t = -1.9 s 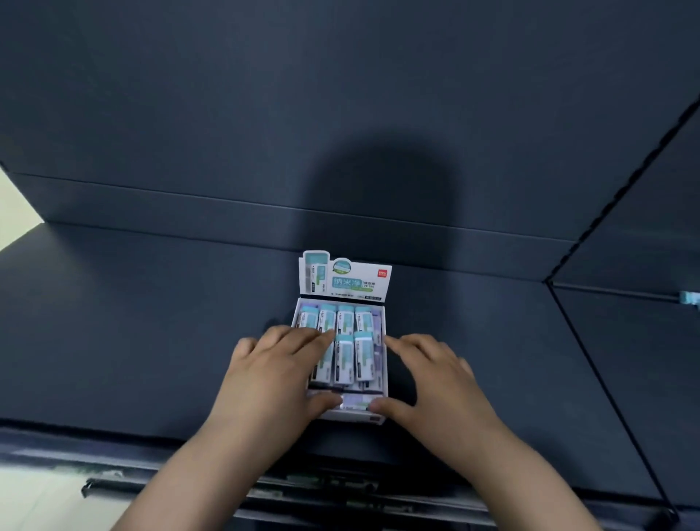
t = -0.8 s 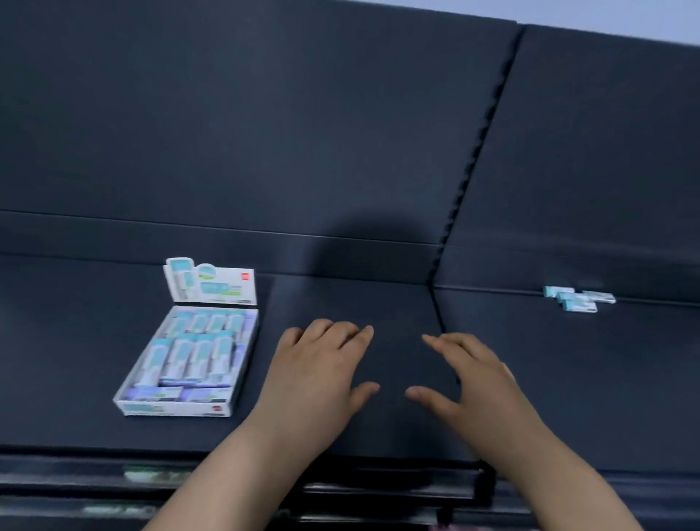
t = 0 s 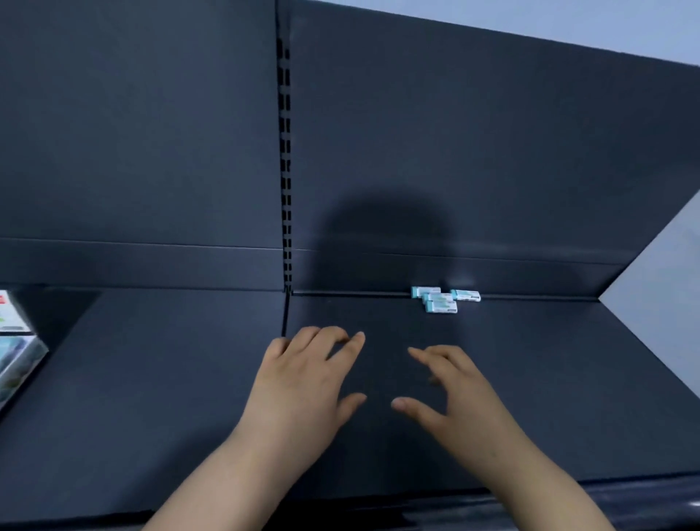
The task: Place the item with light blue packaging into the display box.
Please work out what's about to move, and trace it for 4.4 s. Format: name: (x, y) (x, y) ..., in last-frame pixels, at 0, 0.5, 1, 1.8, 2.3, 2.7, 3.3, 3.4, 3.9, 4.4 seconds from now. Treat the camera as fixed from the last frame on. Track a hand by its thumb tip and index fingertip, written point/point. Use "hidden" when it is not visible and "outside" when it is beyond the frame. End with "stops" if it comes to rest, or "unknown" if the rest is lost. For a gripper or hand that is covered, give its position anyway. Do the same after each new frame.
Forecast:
light blue and white eraser: (466, 296) (466, 296) (461, 297) (459, 366) (467, 372) (468, 372) (466, 371) (466, 372) (461, 382) (210, 417)
light blue and white eraser: (442, 308) (442, 308) (442, 308) (442, 308) (438, 316) (427, 373) (413, 377) (410, 381) (437, 385) (160, 420)
left hand: (375, 381)/(371, 310) (375, 393)/(367, 334) (436, 390)/(413, 338) (427, 329)/(439, 303) (430, 315)/(418, 306) (434, 359)/(430, 363) (420, 371)/(401, 335) (425, 382)/(389, 338) (450, 399)/(434, 346) (163, 467)/(171, 388)
right hand: (389, 403)/(403, 341) (430, 351)/(440, 312) (471, 301)/(468, 296) (465, 365)/(463, 350) (461, 394)/(450, 345) (460, 395)/(454, 349) (460, 394)/(455, 350) (461, 394)/(454, 351) (458, 414)/(446, 362) (171, 478)/(203, 397)

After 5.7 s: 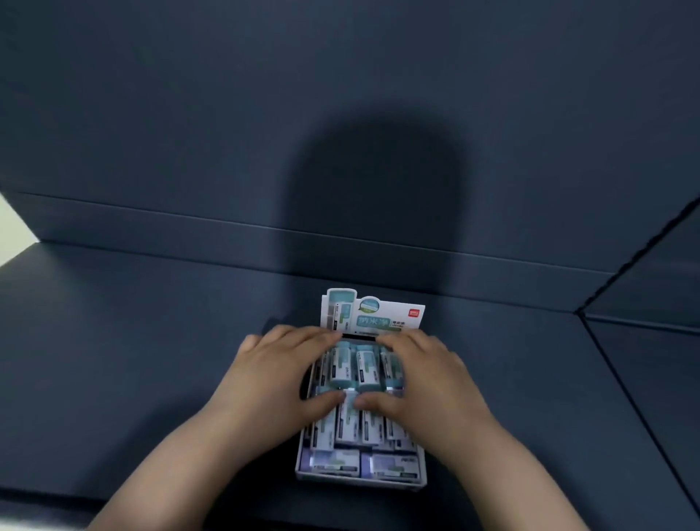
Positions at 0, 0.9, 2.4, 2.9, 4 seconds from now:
left hand: (352, 388)/(348, 316) (450, 435)/(437, 365) outside outside outside
right hand: (345, 398)/(366, 328) (455, 434)/(463, 348) outside outside outside

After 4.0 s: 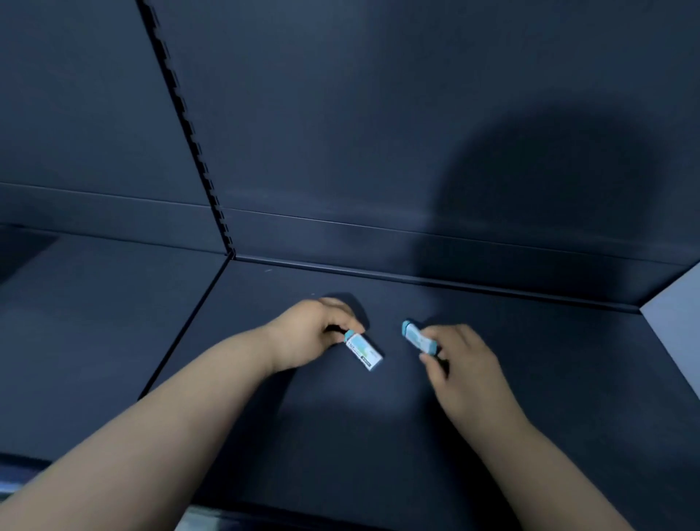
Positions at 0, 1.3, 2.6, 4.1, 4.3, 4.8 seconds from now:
light blue and white eraser: (420, 338) (418, 360) (58, 338) outside outside outside
light blue and white eraser: (363, 350) (362, 357) (41, 334) outside outside outside
left hand: (343, 336)/(363, 330) (369, 378)/(372, 313) (50, 367)/(89, 294) outside outside outside
right hand: (427, 355)/(421, 337) (408, 374)/(415, 320) (28, 365)/(81, 295) outside outside outside

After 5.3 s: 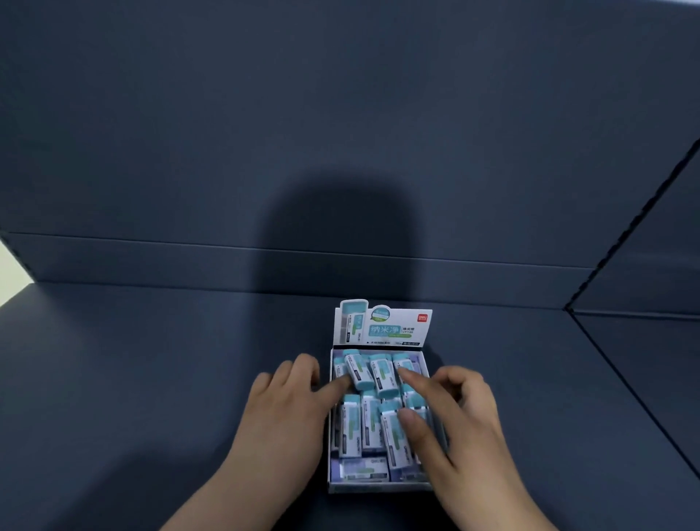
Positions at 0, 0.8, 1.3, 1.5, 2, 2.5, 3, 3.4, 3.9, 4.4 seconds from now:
light blue and white eraser: (384, 376) (381, 371) (367, 372) (368, 369) (368, 376) (380, 371) stops
light blue and white eraser: (358, 369) (344, 382) (340, 399) (340, 407) (352, 367) (363, 367) (360, 371) stops
light blue and white eraser: (416, 412) hidden hidden hidden (422, 446) (422, 446) (422, 446) hidden hidden hidden
light blue and white eraser: (350, 426) (350, 426) (350, 426) (350, 426) hidden hidden hidden (348, 430) (336, 440) (336, 437)
left hand: (311, 417)/(340, 394) (316, 419)/(353, 389) (326, 435)/(349, 404) (324, 447)/(352, 419) (357, 412)/(363, 384) (377, 391)/(367, 394) (378, 410)/(360, 391) (351, 447)/(343, 417) (351, 481)/(331, 423) (353, 478)/(332, 420)
right hand: (400, 425)/(389, 379) (359, 397)/(355, 398) (364, 409)/(367, 405) (380, 380)/(378, 341) (391, 377)/(373, 361) (400, 376)/(381, 356) (425, 386)/(389, 364) (383, 432)/(373, 414) (360, 444)/(354, 439) (359, 456)/(352, 434)

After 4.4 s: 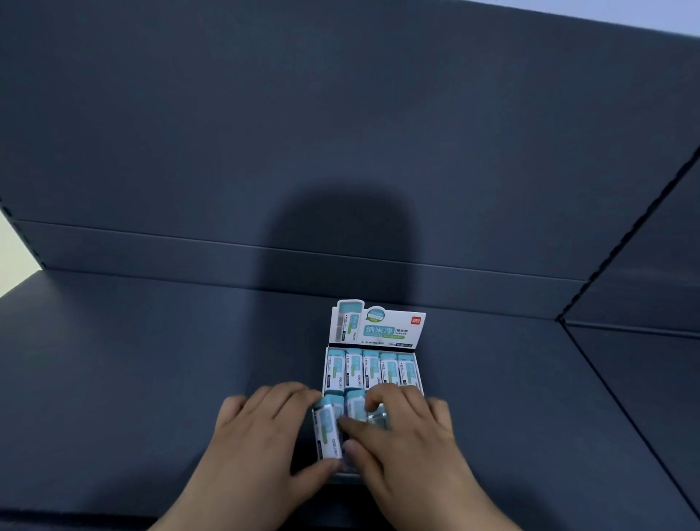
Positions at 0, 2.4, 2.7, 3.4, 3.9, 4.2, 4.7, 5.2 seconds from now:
light blue and white eraser: hidden hidden (415, 444) (406, 429) (399, 423) (395, 427) (391, 423) (396, 419)
light blue and white eraser: (327, 429) hidden (342, 460) (361, 458) (363, 462) (363, 463) (366, 458) (368, 467)

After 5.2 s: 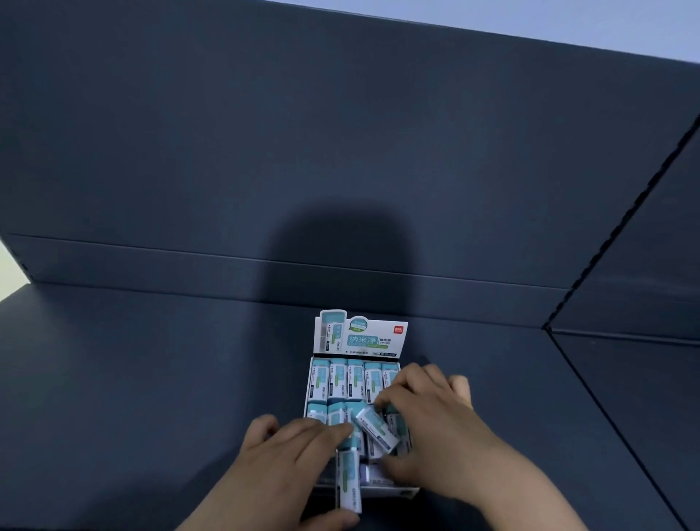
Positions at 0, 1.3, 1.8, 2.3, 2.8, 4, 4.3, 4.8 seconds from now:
light blue and white eraser: (377, 429) (378, 399) (369, 387) (373, 390) (378, 392) (376, 390) (373, 397) (378, 464)
light blue and white eraser: (349, 478) (327, 464) (320, 491) (317, 485) (318, 485) (324, 440) (327, 425) (325, 462)
left hand: outside/(357, 446) (339, 514)/(334, 439) outside/(340, 450) (335, 520)/(336, 439) outside/(340, 417) (319, 429)/(339, 405) (324, 427)/(333, 392) (316, 452)/(336, 428)
right hand: (372, 457)/(370, 403) (356, 397)/(367, 380) (343, 455)/(362, 413) (322, 444)/(342, 407) (369, 473)/(401, 429) (377, 387)/(370, 362) (371, 391)/(365, 369) (382, 461)/(369, 442)

